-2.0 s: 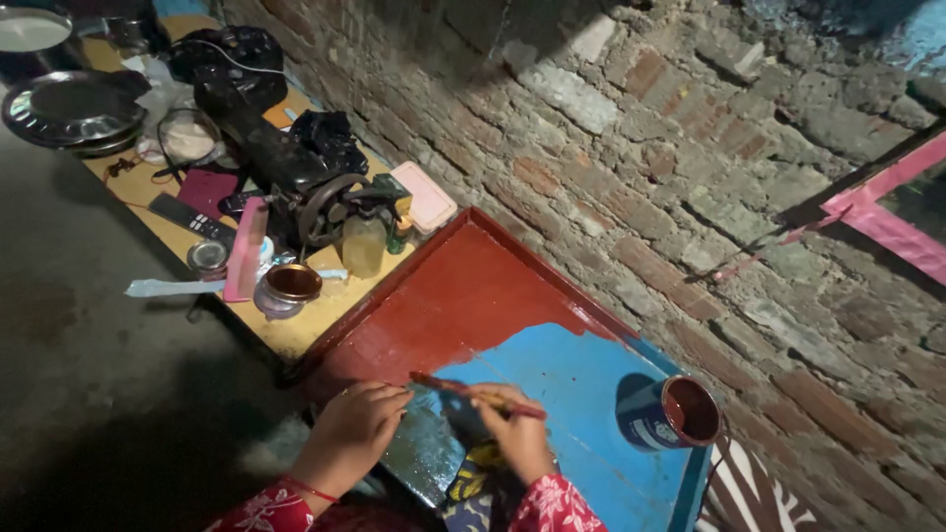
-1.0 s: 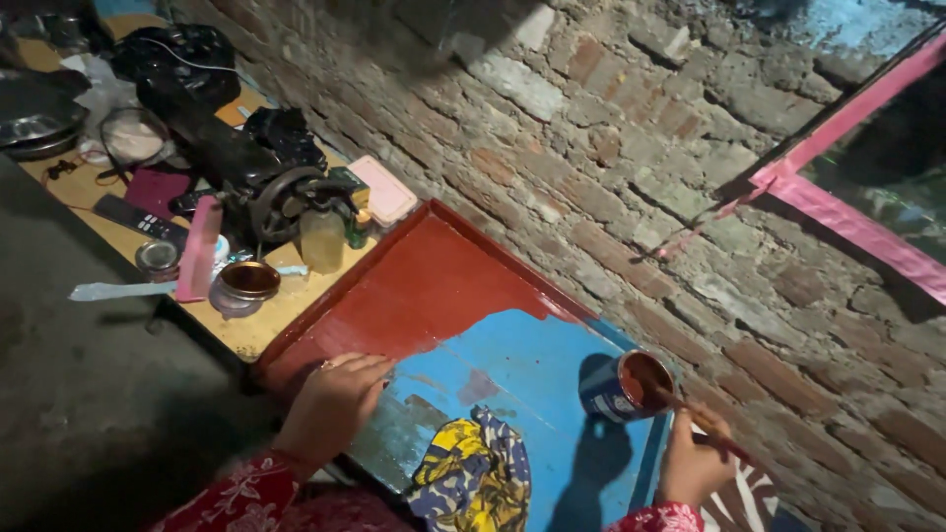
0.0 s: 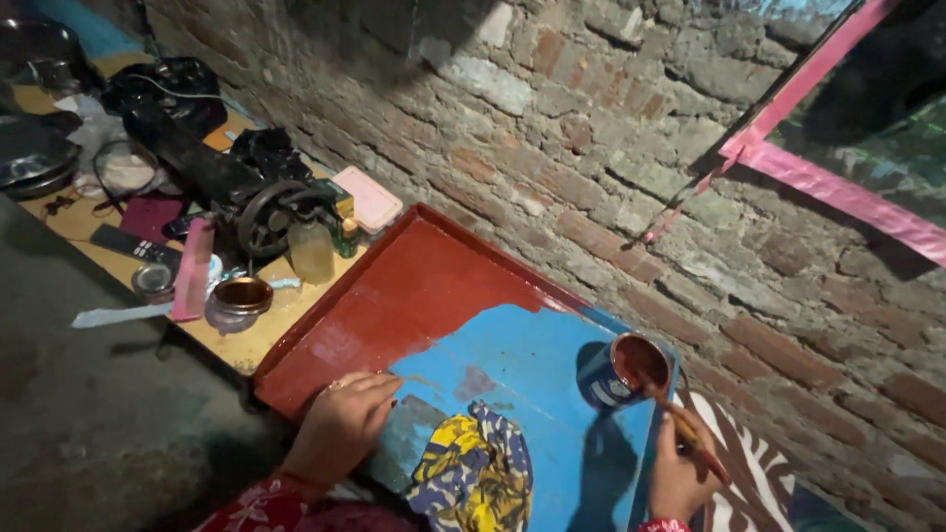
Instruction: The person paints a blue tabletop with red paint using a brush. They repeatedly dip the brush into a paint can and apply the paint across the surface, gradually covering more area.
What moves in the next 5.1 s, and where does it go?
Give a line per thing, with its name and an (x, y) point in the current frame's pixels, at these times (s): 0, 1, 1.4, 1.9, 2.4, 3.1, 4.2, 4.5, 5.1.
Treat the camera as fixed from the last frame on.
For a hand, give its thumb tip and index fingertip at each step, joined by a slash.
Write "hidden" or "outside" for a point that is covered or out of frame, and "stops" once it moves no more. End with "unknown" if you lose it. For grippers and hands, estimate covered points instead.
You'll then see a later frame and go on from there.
wooden paintbrush with red-tipped handle: (681, 426) (529, 381) (441, 376) (432, 386) (437, 383) (475, 365) (724, 400) (707, 412) (706, 412)
left hand: (388, 403)/(396, 384) (361, 393)/(369, 369) (334, 390)/(339, 367) (333, 388)/(339, 368) (335, 389)/(343, 365) (349, 400)/(356, 382) (367, 408)/(375, 391) (377, 408)/(385, 391) (380, 413)/(388, 396)
right hand: (669, 417)/(677, 412) (528, 383)/(530, 375) (438, 381)/(439, 371) (431, 393)/(429, 380) (436, 389)/(434, 375) (468, 372)/(470, 361) (714, 399)/(727, 398) (691, 406)/(700, 404) (687, 405)/(693, 401)

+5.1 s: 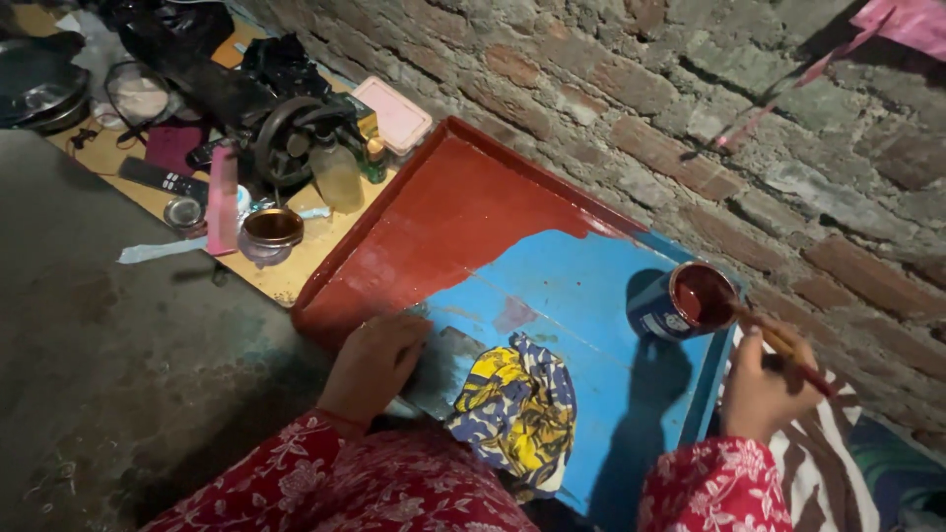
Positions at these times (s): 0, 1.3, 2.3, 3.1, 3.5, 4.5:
wooden paintbrush with red-tipped handle: (774, 341) (504, 302) (499, 302) (509, 297) (504, 299) (512, 295)
left hand: (418, 345)/(424, 327) (370, 330)/(373, 321) (348, 324)/(359, 311) (350, 324)/(359, 312) (355, 327)/(366, 315) (362, 326)/(373, 314)
right hand: (752, 334)/(759, 329) (509, 306)/(511, 297) (497, 306)/(498, 299) (505, 297)/(508, 290) (498, 301)/(500, 292) (508, 296)/(511, 290)

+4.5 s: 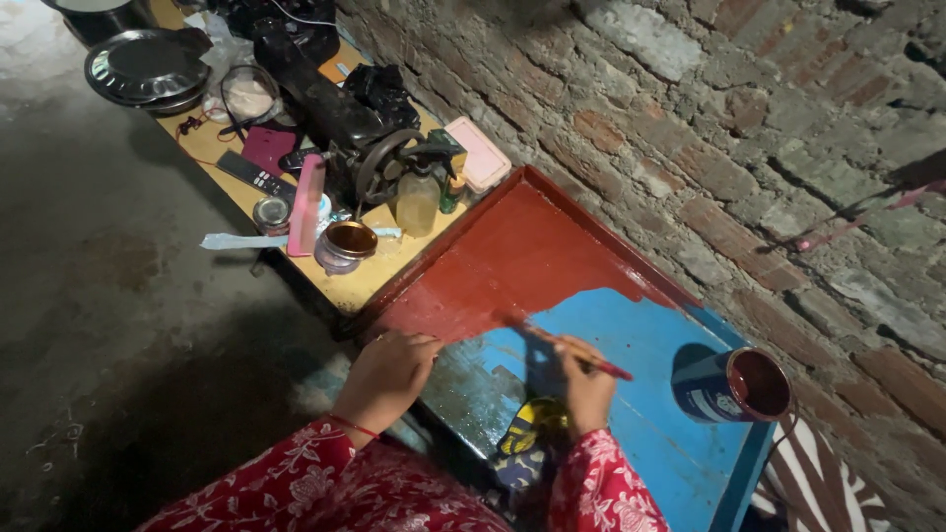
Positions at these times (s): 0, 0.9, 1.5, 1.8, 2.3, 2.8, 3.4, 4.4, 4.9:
wooden paintbrush with red-tipped handle: (565, 347) (550, 353) (465, 401) (491, 373) (459, 407) (480, 374) (525, 355) (501, 375) (532, 358)
left hand: (429, 354)/(437, 343) (432, 353)/(443, 345) (415, 345)/(418, 334) (413, 347)/(420, 334) (412, 348)/(419, 331) (411, 347)/(418, 334) (413, 348)/(419, 336) (419, 350)/(426, 339) (421, 350)/(426, 345)
right hand: (562, 348)/(564, 342) (549, 355)/(551, 347) (472, 421)/(462, 397) (491, 380)/(484, 369) (459, 423)/(450, 405) (483, 389)/(481, 369) (522, 363)/(520, 349) (501, 394)/(494, 379) (533, 368)/(529, 348)

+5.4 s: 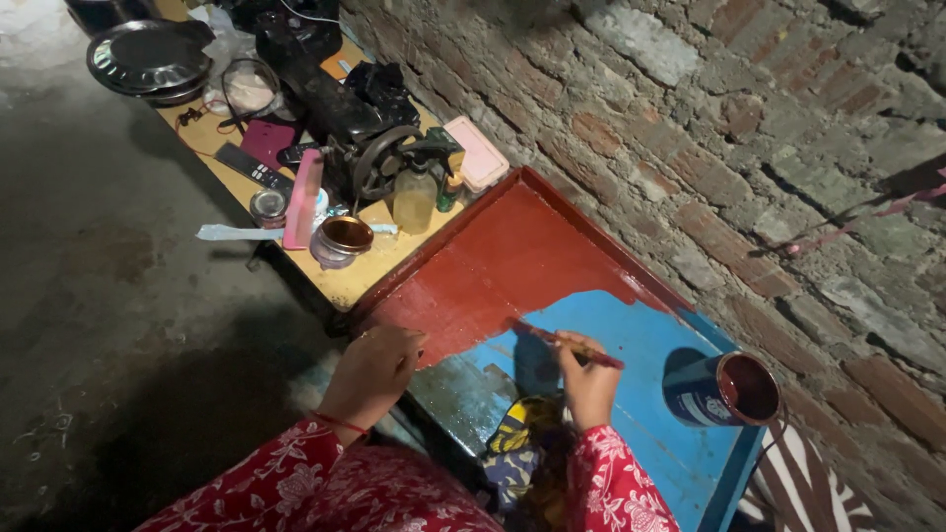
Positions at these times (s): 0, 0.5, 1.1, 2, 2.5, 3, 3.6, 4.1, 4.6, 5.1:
wooden paintbrush with red-tipped handle: (568, 344) (538, 356) (503, 369) (526, 366) (509, 375) (492, 382) (450, 399) (479, 407) (470, 406) (426, 429)
left hand: (414, 350)/(421, 340) (416, 351)/(423, 341) (416, 353)/(422, 342) (416, 356)/(419, 347) (416, 362)/(417, 358) (398, 349)/(406, 335) (374, 342)/(387, 328) (372, 342)/(386, 330) (378, 345)/(392, 333) (387, 348)/(400, 335)
right hand: (559, 348)/(556, 339) (541, 359)/(537, 350) (515, 378)/(508, 366) (521, 378)/(520, 368) (504, 377)/(502, 368) (490, 387)/(491, 375) (442, 401)/(447, 390) (471, 410)/(474, 399) (468, 414)/(471, 403) (424, 437)/(425, 422)

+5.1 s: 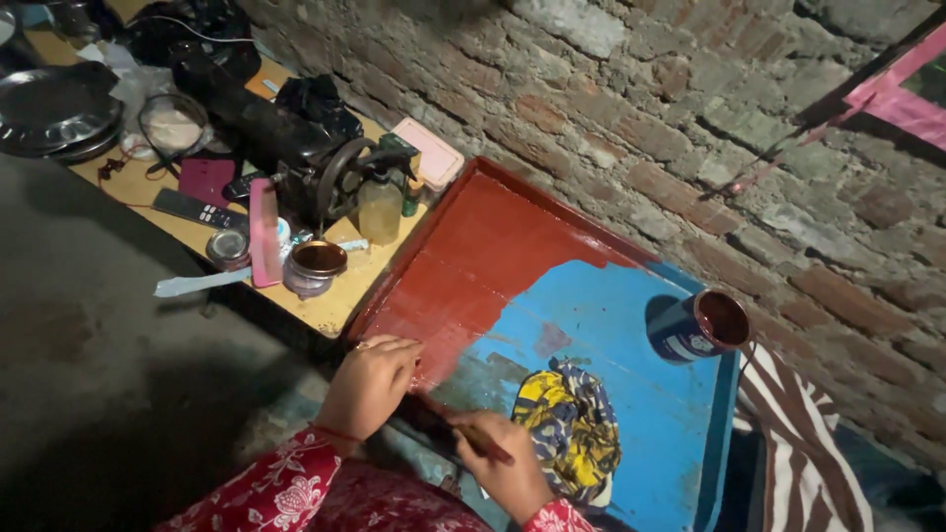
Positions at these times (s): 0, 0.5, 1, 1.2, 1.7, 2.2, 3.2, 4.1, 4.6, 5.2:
wooden paintbrush with red-tipped handle: (461, 427) (492, 385) (506, 378) (505, 383) (508, 387) (527, 359) (546, 347) (526, 369) (526, 369) (495, 395)
left hand: (410, 361)/(418, 346) (425, 362)/(431, 343) (433, 364)/(438, 345) (436, 367)/(439, 347) (443, 369)/(448, 350) (442, 369)/(445, 354) (438, 352)/(439, 341) (437, 359)/(439, 345) (430, 362)/(434, 345) (419, 357)/(425, 343)
right hand: (462, 435)/(458, 421) (502, 394)/(495, 380) (515, 379)/(507, 366) (499, 395)/(491, 382) (510, 399)/(504, 382) (530, 367)/(526, 351) (546, 353)/(545, 339) (528, 380)/(516, 362) (524, 381)/(516, 365) (499, 404)/(487, 391)

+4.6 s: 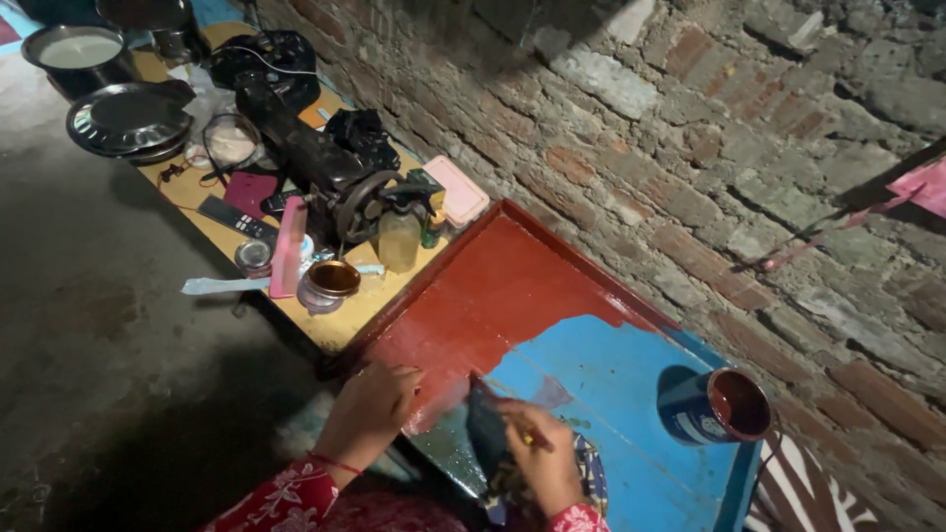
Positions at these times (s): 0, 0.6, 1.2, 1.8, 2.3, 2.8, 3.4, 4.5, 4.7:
wooden paintbrush with red-tipped handle: (513, 415) (475, 437) (509, 420) (512, 415) (639, 423) (800, 448) (763, 432) (756, 401) (770, 416)
left hand: (411, 392)/(420, 375) (401, 385)/(411, 373) (394, 394)/(405, 380) (390, 391)/(401, 376) (396, 393)/(409, 377) (457, 413)/(462, 397) (466, 445)/(473, 424) (464, 443)/(472, 423) (470, 438)/(477, 420)
right hand: (509, 428)/(503, 410) (478, 448)/(468, 431) (507, 430)/(501, 418) (504, 428)/(500, 412) (632, 430)/(644, 417) (795, 447)/(810, 444) (743, 426)/(750, 416) (729, 401)/(745, 410) (781, 410)/(791, 429)

